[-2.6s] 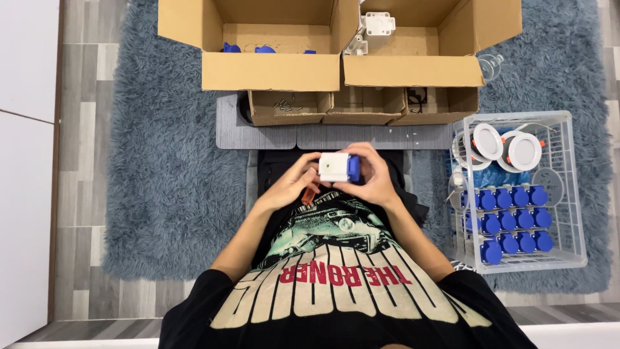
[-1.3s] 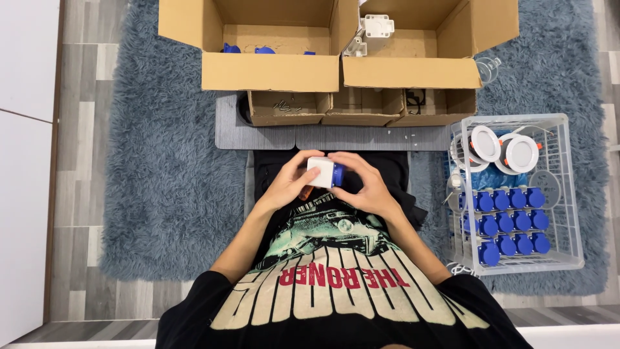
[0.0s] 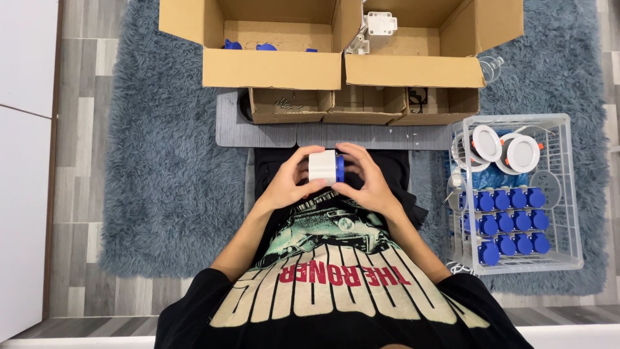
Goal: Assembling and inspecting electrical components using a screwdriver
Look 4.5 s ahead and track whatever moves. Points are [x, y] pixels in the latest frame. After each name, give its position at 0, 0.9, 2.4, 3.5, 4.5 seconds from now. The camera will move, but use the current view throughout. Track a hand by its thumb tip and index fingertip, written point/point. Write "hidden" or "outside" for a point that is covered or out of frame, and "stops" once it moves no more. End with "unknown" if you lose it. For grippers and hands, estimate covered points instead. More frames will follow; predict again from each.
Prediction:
right hand: [332, 185]/[338, 148] [333, 189]/[336, 152] [337, 189]/[335, 165] [337, 192]/[338, 161] [334, 190]/[337, 159]

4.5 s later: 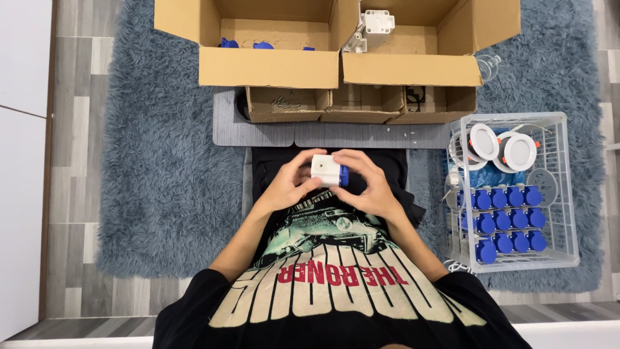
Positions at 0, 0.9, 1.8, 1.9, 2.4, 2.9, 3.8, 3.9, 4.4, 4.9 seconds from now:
left hand: [321, 181]/[323, 151] [329, 194]/[326, 153] [328, 187]/[323, 154] [329, 189]/[325, 155] [313, 169]/[323, 155] [329, 191]/[328, 159] stops
right hand: [332, 189]/[335, 158] [332, 184]/[334, 149] [342, 175]/[340, 144] [342, 174]/[340, 144] [331, 191]/[332, 165] [337, 178]/[335, 150] [347, 171]/[339, 149] [345, 173]/[338, 153] [338, 185]/[337, 159] [338, 183]/[343, 151]

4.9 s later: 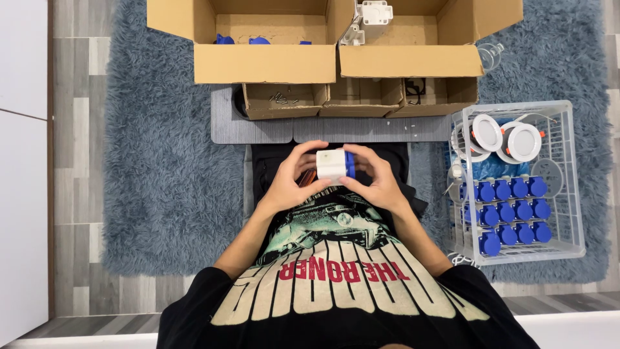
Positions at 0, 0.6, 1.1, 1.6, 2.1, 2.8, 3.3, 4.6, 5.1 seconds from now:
white socket with blue cap: [335, 165] [336, 165] [338, 170] [336, 170] [342, 167] [350, 167] [495, 191] hidden hidden
left hand: [332, 184]/[324, 144] [331, 190]/[328, 155] [330, 185]/[328, 147] [330, 183]/[330, 154] [337, 190]/[334, 153] [341, 190]/[335, 151] [359, 220]/[371, 197] [219, 47]/[231, 32] [234, 53]/[233, 40]
right hand: [340, 179]/[345, 147] [346, 176]/[343, 141] [339, 189]/[343, 152] [339, 195]/[345, 144] [345, 178]/[347, 145] [360, 181]/[359, 160] [519, 204]/[519, 222] [448, 157]/[450, 143] [398, 95]/[403, 105]

